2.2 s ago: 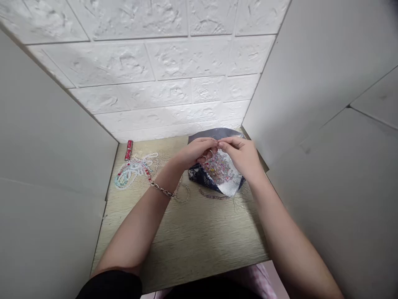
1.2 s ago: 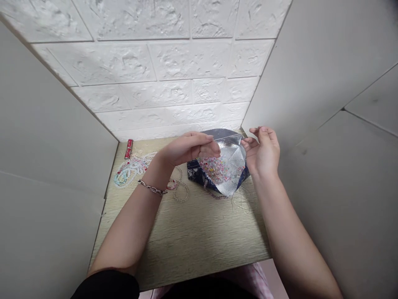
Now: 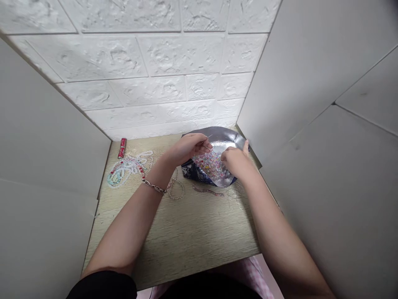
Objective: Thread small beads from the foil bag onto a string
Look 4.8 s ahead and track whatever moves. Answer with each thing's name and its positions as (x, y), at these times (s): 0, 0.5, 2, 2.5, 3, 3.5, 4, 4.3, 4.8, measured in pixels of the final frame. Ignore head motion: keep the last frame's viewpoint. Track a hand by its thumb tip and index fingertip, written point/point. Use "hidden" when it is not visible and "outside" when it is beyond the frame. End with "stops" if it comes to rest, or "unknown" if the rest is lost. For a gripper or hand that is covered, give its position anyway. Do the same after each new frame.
thin clear beading string: (209, 138) (212, 140) (196, 129) (201, 130) (205, 133) (205, 133) (204, 134) stops
left hand: (208, 139)/(209, 146) (211, 141)/(211, 148) (197, 129)/(193, 131) (201, 130)/(198, 134) (206, 136)/(203, 139) (206, 135)/(203, 140) (206, 136)/(205, 141) (207, 137)/(205, 141) (208, 139)/(205, 143)
right hand: (228, 160)/(224, 165) (222, 160)/(218, 163) (215, 153)/(211, 155) (205, 159)/(204, 163) (202, 160)/(203, 164) (219, 163)/(218, 163) (220, 156)/(214, 155) (216, 155)/(211, 156) (219, 157)/(211, 156)

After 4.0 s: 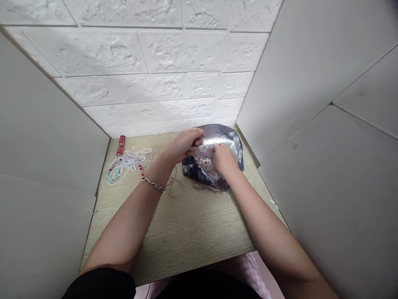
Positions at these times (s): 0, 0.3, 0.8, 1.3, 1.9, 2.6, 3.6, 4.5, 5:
thin clear beading string: (204, 132) (205, 133) (206, 134) (207, 135) (208, 135) (211, 141) stops
left hand: (206, 134)/(205, 139) (207, 135)/(205, 139) (208, 137)/(205, 141) (207, 138)/(206, 141) (208, 137)/(204, 142) (212, 140)/(209, 146) (217, 142)/(214, 149) stops
right hand: (219, 155)/(213, 154) (215, 154)/(210, 155) (218, 156)/(210, 155) (214, 155)/(207, 155) (209, 155)/(207, 158) (214, 143)/(213, 145) (215, 142)/(218, 141) stops

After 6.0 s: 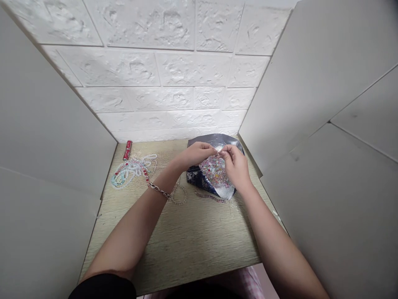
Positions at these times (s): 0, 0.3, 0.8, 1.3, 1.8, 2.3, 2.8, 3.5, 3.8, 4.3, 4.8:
thin clear beading string: (218, 152) (219, 148) (219, 148) (220, 146) (217, 148) (217, 149) (217, 151) (219, 149) (220, 151) (224, 154) (231, 158)
left hand: (219, 152)/(214, 158) (213, 148)/(208, 153) (217, 148)/(217, 152) (218, 146)/(219, 150) (214, 150)/(216, 152) (214, 152)/(216, 153) (217, 152)/(216, 158) (219, 145)/(221, 160) (221, 147)/(223, 159) (224, 155)/(222, 166) (225, 157)/(225, 169)
right hand: (224, 153)/(220, 153) (229, 146)/(226, 158) (224, 150)/(225, 146) (224, 150)/(228, 142) (223, 154)/(221, 144) (223, 155)/(220, 144) (221, 156)/(217, 145) (224, 153)/(226, 141) (226, 154)/(227, 143) (229, 150)/(232, 139) (244, 146)/(250, 137)

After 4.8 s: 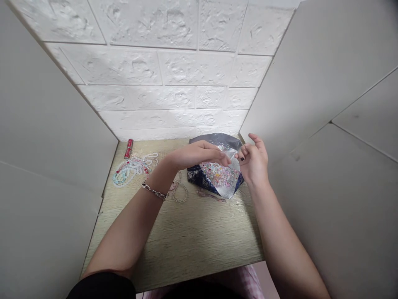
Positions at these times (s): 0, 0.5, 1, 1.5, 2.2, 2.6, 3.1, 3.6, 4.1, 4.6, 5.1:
thin clear beading string: (233, 157) (228, 154) (227, 154) (211, 141) (209, 140) (209, 140) (210, 141) stops
left hand: (226, 156)/(227, 168) (232, 159)/(228, 162) (229, 154)/(222, 161) (213, 140)/(210, 149) (210, 140)/(201, 150) (210, 139)/(206, 150) (212, 141)/(204, 151) (213, 142)/(203, 151) (214, 143)/(204, 152) (210, 145)/(206, 153) (211, 144)/(205, 152)
right hand: (245, 145)/(251, 136) (230, 150)/(239, 129) (228, 153)/(227, 139) (218, 166)/(211, 162) (220, 167)/(211, 165) (217, 164)/(210, 163) (210, 163)/(212, 168) (215, 163)/(212, 165) (211, 163)/(209, 167) (211, 164)/(209, 170) (217, 166)/(208, 163)

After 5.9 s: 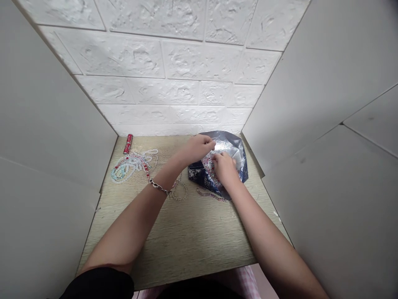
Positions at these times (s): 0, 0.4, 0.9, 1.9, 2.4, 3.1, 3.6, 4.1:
left hand: (215, 145)/(209, 153) (215, 145)/(211, 155) (216, 145)/(211, 154) (216, 146)/(213, 154) (214, 147)/(213, 154) (219, 147)/(219, 153) stops
right hand: (216, 159)/(212, 161) (215, 158)/(213, 161) (217, 160)/(212, 161) (220, 154)/(216, 155) (223, 148)/(224, 148) stops

